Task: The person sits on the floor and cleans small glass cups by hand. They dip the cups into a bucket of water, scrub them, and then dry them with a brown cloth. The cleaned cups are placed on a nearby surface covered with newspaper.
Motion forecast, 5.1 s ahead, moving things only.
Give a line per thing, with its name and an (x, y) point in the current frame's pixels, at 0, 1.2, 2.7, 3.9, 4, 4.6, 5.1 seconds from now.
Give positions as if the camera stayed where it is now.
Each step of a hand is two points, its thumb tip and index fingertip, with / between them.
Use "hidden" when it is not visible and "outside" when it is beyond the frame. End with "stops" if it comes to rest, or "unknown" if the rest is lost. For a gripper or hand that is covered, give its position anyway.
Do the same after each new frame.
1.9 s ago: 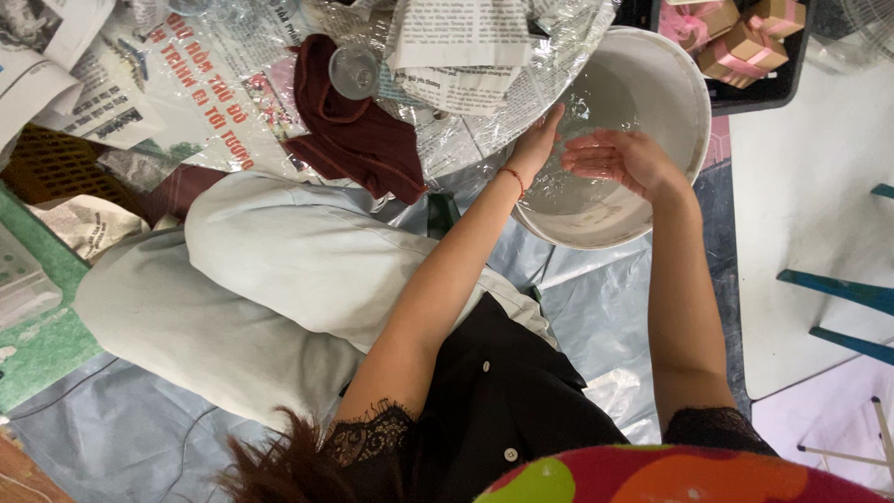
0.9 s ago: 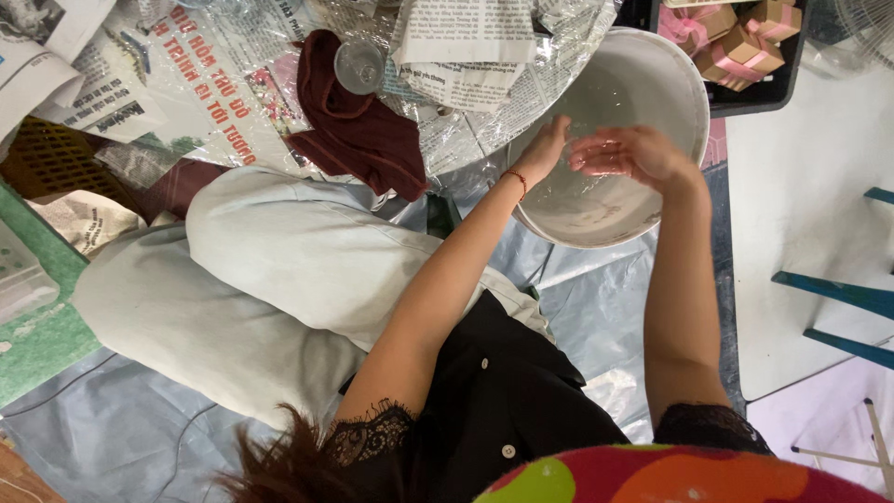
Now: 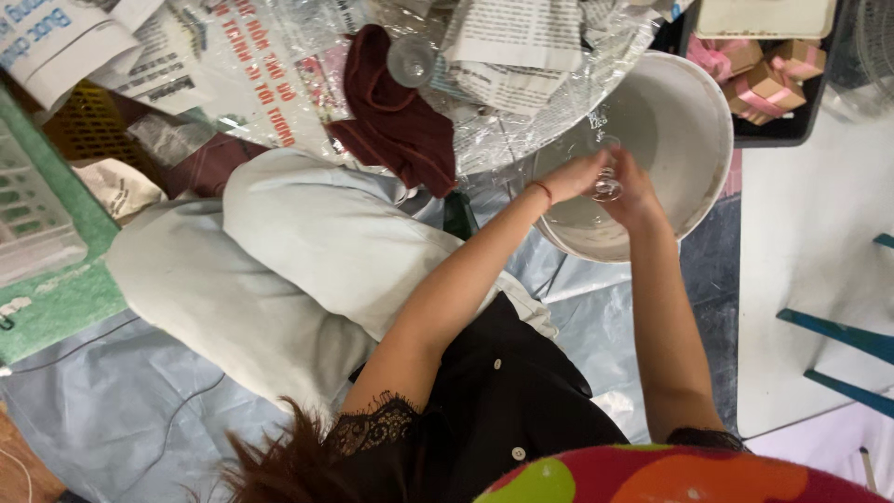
small clear footed glass: (606, 173) (604, 194) (274, 269) hidden hidden (101, 223) hidden
dark reddish-brown cloth: (394, 119) (399, 116) (255, 222) (139, 188) (152, 186) (180, 190) (159, 174)
left hand: (612, 159)/(607, 175) (430, 161)/(431, 142) (207, 189)/(226, 124) outside/(57, 243) outside/(62, 236) outside/(48, 254) (4, 256)/(38, 223)
right hand: (616, 149)/(596, 153) (589, 183)/(604, 183) (263, 258)/(250, 240) (79, 161)/(111, 177) (96, 174)/(145, 196) (186, 173)/(155, 184) (188, 200)/(160, 154)

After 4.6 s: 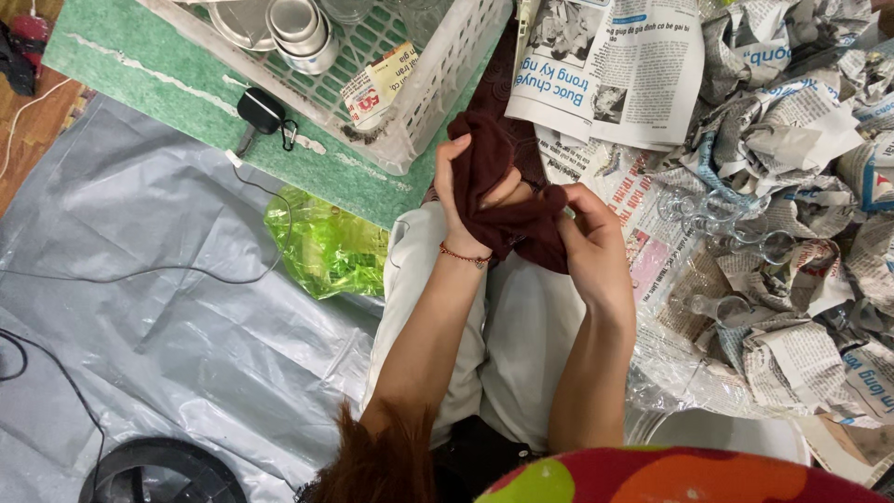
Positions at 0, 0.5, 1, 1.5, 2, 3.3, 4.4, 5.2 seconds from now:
small clear footed glass: (506, 182) hidden hidden hidden hidden hidden (517, 196) (510, 191)
dark reddish-brown cloth: (506, 196) (499, 173) (529, 208) (531, 183) (536, 203) (521, 180) (496, 167) (484, 166)
left hand: (460, 135)/(478, 165) (458, 139)/(493, 151) (517, 190)/(518, 157) (506, 140)/(520, 163) (530, 186)/(528, 154) (499, 151)/(514, 143) (449, 122)/(513, 131) (450, 128)/(472, 164)
right hand: (556, 211)/(544, 200) (518, 210)/(536, 181) (570, 195)/(544, 184) (544, 206)/(564, 186) (575, 191)/(550, 184) (557, 176)/(533, 167) (528, 204)/(548, 159) (501, 202)/(536, 175)

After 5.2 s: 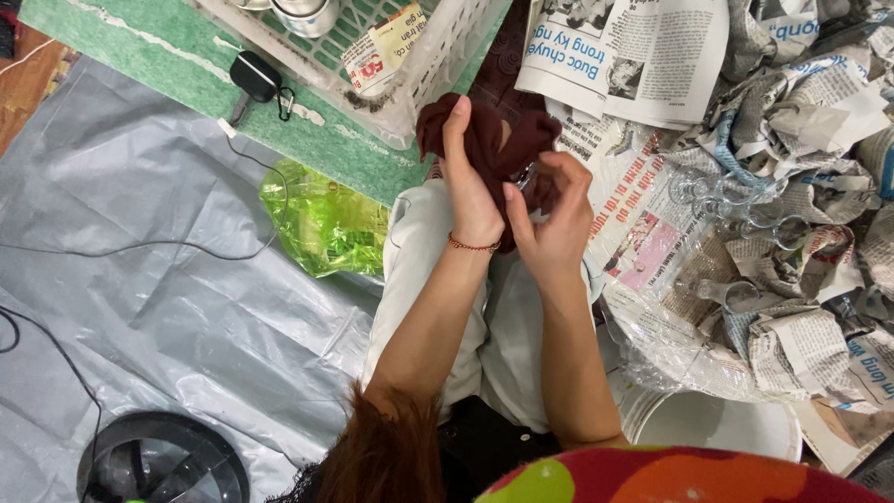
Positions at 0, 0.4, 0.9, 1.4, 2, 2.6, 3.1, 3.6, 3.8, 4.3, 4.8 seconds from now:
small clear footed glass: (521, 173) (533, 180) (546, 163) (584, 174) (612, 182) (604, 192) (611, 189) (611, 188) (610, 193) (612, 197) (603, 164)
dark reddish-brown cloth: (494, 145) (503, 147) (523, 152) (538, 126) (563, 142) (568, 161) (565, 153) (565, 152) (567, 151) (571, 157) (527, 136)
left hand: (460, 103)/(482, 143) (491, 122)/(505, 160) (496, 115)/(528, 103) (524, 137)/(540, 121) (573, 146)/(606, 127) (579, 148)/(610, 143) (589, 168)/(602, 140) (597, 191)/(601, 140) (595, 197)/(608, 146) (591, 194)/(609, 157) (515, 176)/(533, 132)
right hand: (509, 185)/(549, 157) (539, 178)/(555, 162) (597, 164)/(582, 156) (643, 175)/(634, 178) (681, 212)/(689, 208) (640, 236)/(670, 232) (665, 226)/(682, 222) (666, 225)/(685, 225) (669, 232)/(687, 233) (661, 243)/(687, 243) (670, 192)/(662, 189)

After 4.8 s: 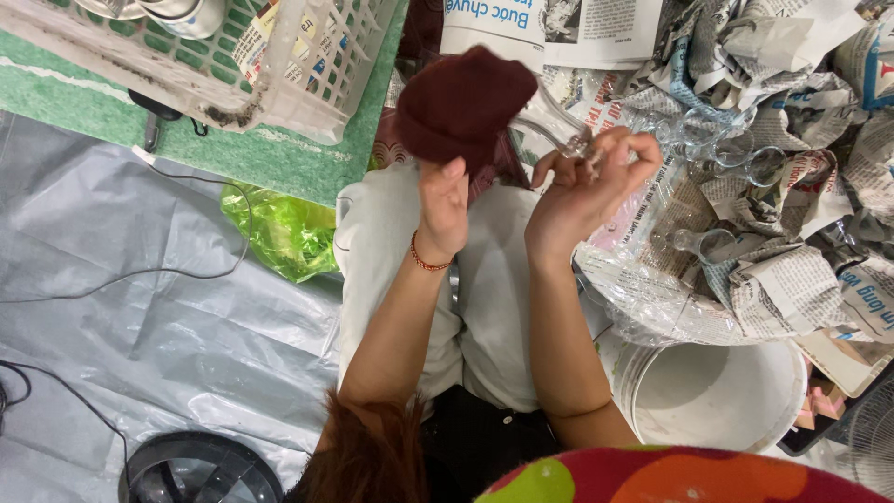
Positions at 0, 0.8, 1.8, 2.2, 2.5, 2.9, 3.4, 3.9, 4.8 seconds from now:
small clear footed glass: (550, 126) (546, 145) (553, 150) (552, 170) (554, 169) (563, 172) (553, 170) (579, 161) (552, 178)
dark reddish-brown cloth: (461, 109) (478, 138) (479, 158) (481, 175) (482, 182) (481, 177) (480, 188) (500, 167) (487, 179)
left hand: (456, 157)/(469, 102) (487, 124)/(490, 93) (512, 136)/(495, 105) (493, 165)/(528, 158) (510, 177)/(532, 159) (518, 172)/(530, 154) (513, 197)/(540, 163) (514, 170)/(527, 147) (508, 181)/(493, 157)
right hand: (628, 146)/(622, 142) (634, 136)/(619, 134) (626, 152)/(633, 144) (644, 164)/(635, 154) (634, 166)/(639, 156) (647, 178)/(654, 163) (629, 172)/(643, 157) (660, 177)/(661, 166) (625, 191)/(641, 171)

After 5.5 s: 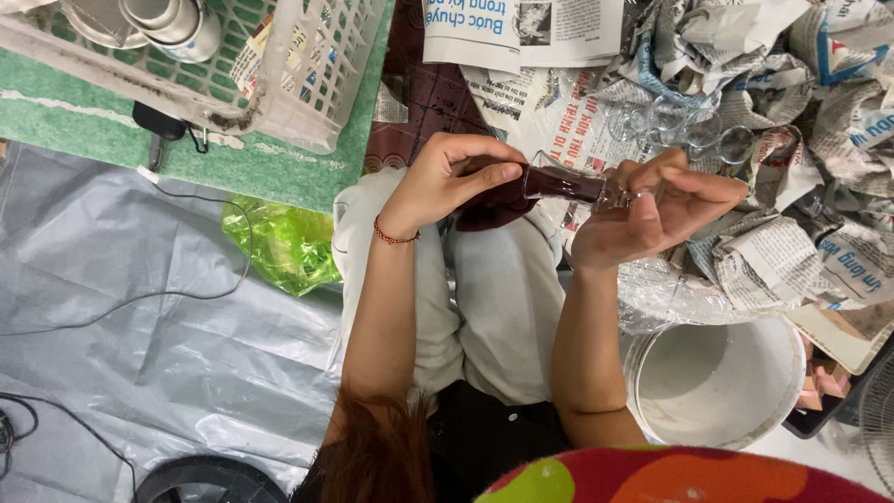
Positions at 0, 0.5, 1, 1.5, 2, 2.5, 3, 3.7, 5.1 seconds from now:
small clear footed glass: (576, 186) (614, 199) (569, 196) (579, 192) (572, 170) (579, 182) (580, 181) (579, 192) (565, 222)
dark reddish-brown cloth: (503, 196) (521, 207) (478, 185) (541, 167) (533, 169) (547, 167) (544, 160) (546, 173) (552, 173)
left hand: (514, 172)/(521, 164) (494, 199)/(520, 195) (523, 147)/(539, 149) (532, 180)/(549, 161) (536, 161)/(543, 141) (541, 175)/(555, 162) (537, 177)/(552, 162) (536, 186)/(554, 170) (549, 172)/(557, 162)
right hand: (650, 193)/(678, 180) (707, 194)/(721, 191) (624, 225)/(671, 235) (610, 205)/(644, 195) (564, 197)/(592, 172) (568, 209)/(594, 193) (571, 213)/(591, 189) (569, 216)/(590, 194) (538, 224)/(571, 197)

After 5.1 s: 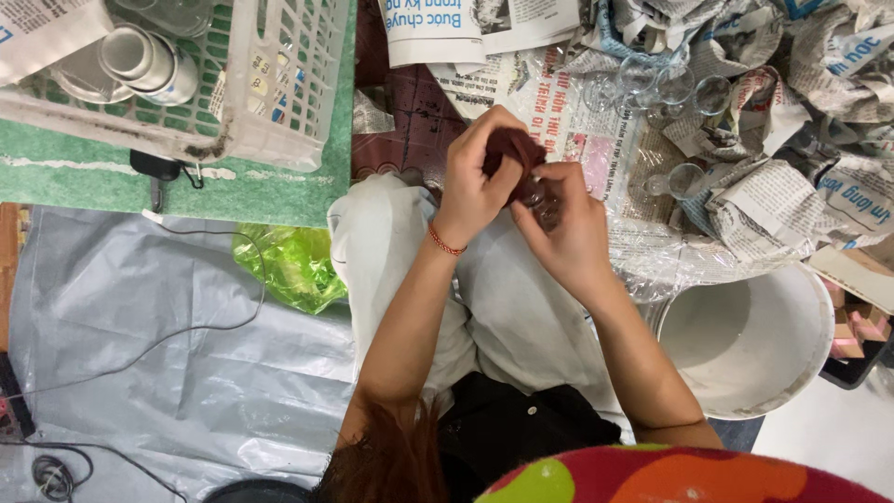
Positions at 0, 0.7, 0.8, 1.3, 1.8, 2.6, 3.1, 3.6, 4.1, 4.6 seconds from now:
small clear footed glass: (539, 200) (562, 221) (583, 219) (623, 140) (651, 123) (665, 138) (676, 136) (678, 144) stops
dark reddish-brown cloth: (514, 154) (442, 138) (461, 143) (483, 105) (525, 120) (531, 128) (555, 123) (540, 134) (547, 139) (547, 139)
small clear footed glass: (677, 182) (677, 182) (677, 182) (677, 182) (677, 182) (677, 182) (677, 182) (677, 182) (642, 214) (634, 233)
left hand: (510, 153)/(517, 142) (391, 107)/(427, 113) (431, 112)/(460, 110) (447, 94)/(478, 70) (488, 110)/(522, 99) (498, 124)/(518, 111) (541, 136)/(549, 111) (556, 154)/(548, 138) (606, 234)/(640, 174) (596, 252)/(609, 220)
right hand: (513, 207)/(539, 174) (558, 232)/(552, 212) (561, 222)/(569, 202) (597, 147)/(631, 115) (602, 138)/(641, 107) (638, 160)/(677, 130) (645, 156)/(688, 130) (640, 212)/(653, 210) (653, 236)/(669, 236) (658, 257)/(692, 259)

